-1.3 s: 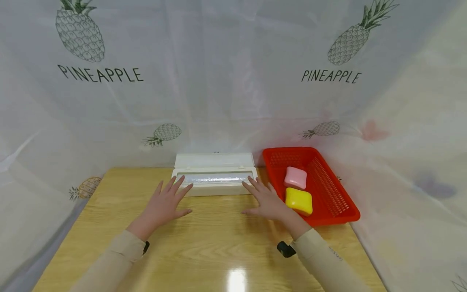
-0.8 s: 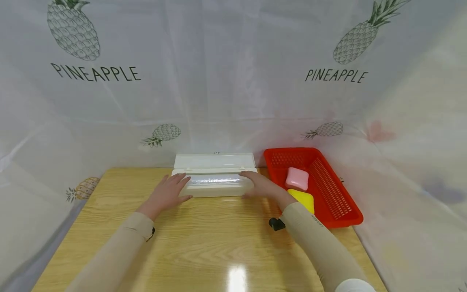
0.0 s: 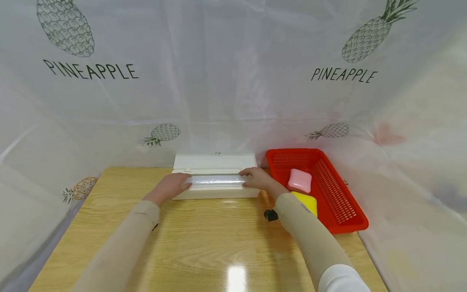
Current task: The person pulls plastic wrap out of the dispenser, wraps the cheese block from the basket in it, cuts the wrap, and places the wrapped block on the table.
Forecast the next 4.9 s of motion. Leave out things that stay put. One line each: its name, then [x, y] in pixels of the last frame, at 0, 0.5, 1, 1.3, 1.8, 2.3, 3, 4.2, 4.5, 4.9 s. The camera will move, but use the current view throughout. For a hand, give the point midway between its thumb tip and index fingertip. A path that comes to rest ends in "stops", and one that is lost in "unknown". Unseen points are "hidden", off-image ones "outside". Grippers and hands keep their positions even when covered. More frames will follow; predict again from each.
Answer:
clear plastic wrap sheet: [216, 181] [216, 181] [216, 180] [216, 180] [216, 179] [215, 176] [215, 175] [216, 167] [215, 163] [214, 157]
left hand: [190, 182] [187, 183] [182, 184] [180, 184] [178, 182] [177, 175] [177, 169] [169, 147] [166, 138] [163, 126]
right hand: [241, 182] [244, 180] [249, 180] [250, 179] [251, 177] [251, 172] [252, 167] [263, 146] [264, 138] [267, 126]

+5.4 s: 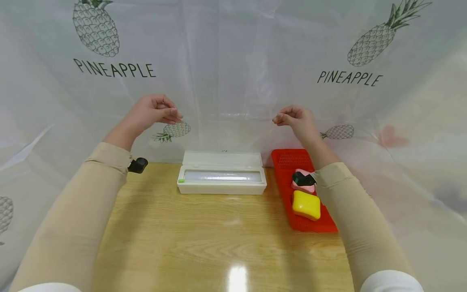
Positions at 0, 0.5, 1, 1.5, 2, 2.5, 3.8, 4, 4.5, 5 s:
clear plastic wrap sheet: [225, 149] [227, 149] [227, 166] [224, 196] [221, 217] [221, 225] [221, 228] [222, 229] [226, 229] [226, 229]
left hand: [175, 110] [170, 109] [158, 156] [152, 221] [163, 264] [171, 278] outside outside [192, 263] [226, 238]
right hand: [280, 114] [288, 113] [300, 152] [299, 211] [284, 250] [273, 263] [268, 271] [270, 274] [287, 245] [315, 211]

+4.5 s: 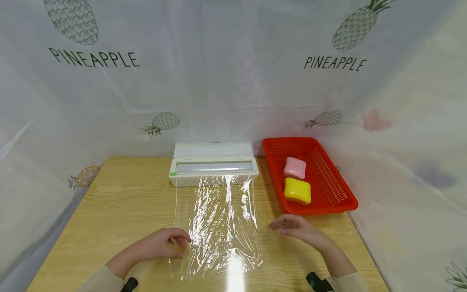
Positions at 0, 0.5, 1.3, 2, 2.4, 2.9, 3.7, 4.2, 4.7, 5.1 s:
yellow cheese block: [298, 191] [298, 191] [299, 191] [294, 190] [292, 187] [292, 175] [251, 187] [229, 195] [216, 201] [217, 215]
left hand: [186, 253] [219, 227] [258, 223] [260, 222] [258, 218] [250, 212] [231, 200] [220, 196] [207, 202] [206, 219]
right hand: [279, 230] [305, 197] [303, 187] [302, 188] [301, 184] [302, 172] [260, 184] [236, 192] [232, 199] [230, 215]

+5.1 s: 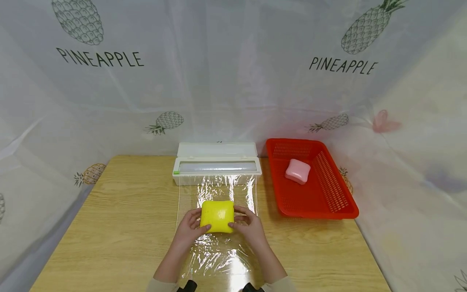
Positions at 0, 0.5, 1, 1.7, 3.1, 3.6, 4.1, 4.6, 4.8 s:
yellow cheese block: [217, 217] [218, 226] [217, 232] stops
left hand: [206, 220] [206, 232] [205, 237] [205, 237] [173, 240] [178, 215] [185, 214] [182, 238] [181, 241]
right hand: [231, 218] [231, 228] [231, 233] [230, 232] [266, 236] [261, 219] [254, 217] [256, 238] [256, 240]

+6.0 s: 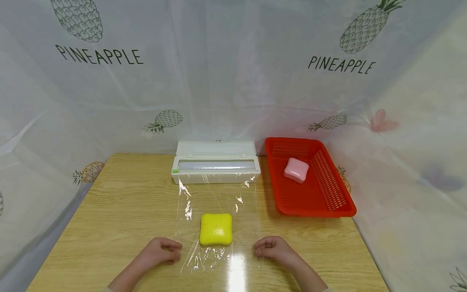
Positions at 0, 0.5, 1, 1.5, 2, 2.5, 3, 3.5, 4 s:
clear plastic wrap sheet: [217, 220] [217, 219] [217, 219] [217, 218] [217, 214] [217, 212] stops
left hand: [178, 258] [176, 269] [174, 276] [170, 271] [174, 266] [175, 262] [175, 243] [177, 239] [179, 240]
right hand: [257, 255] [263, 267] [260, 271] [262, 267] [260, 257] [261, 260] [260, 243] [256, 238] [256, 238]

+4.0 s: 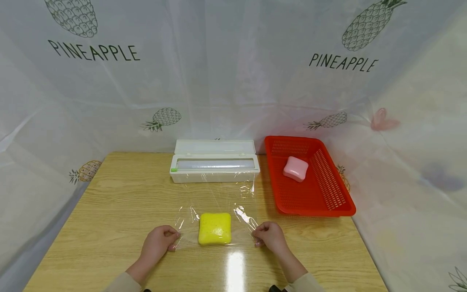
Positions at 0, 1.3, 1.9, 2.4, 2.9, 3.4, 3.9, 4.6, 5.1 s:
left hand: [178, 240] [177, 240] [178, 243] [176, 245] [175, 249] [177, 249] [177, 242] [175, 235] [175, 225]
right hand: [255, 238] [257, 238] [258, 241] [258, 243] [257, 244] [257, 246] [256, 238] [258, 230] [256, 221]

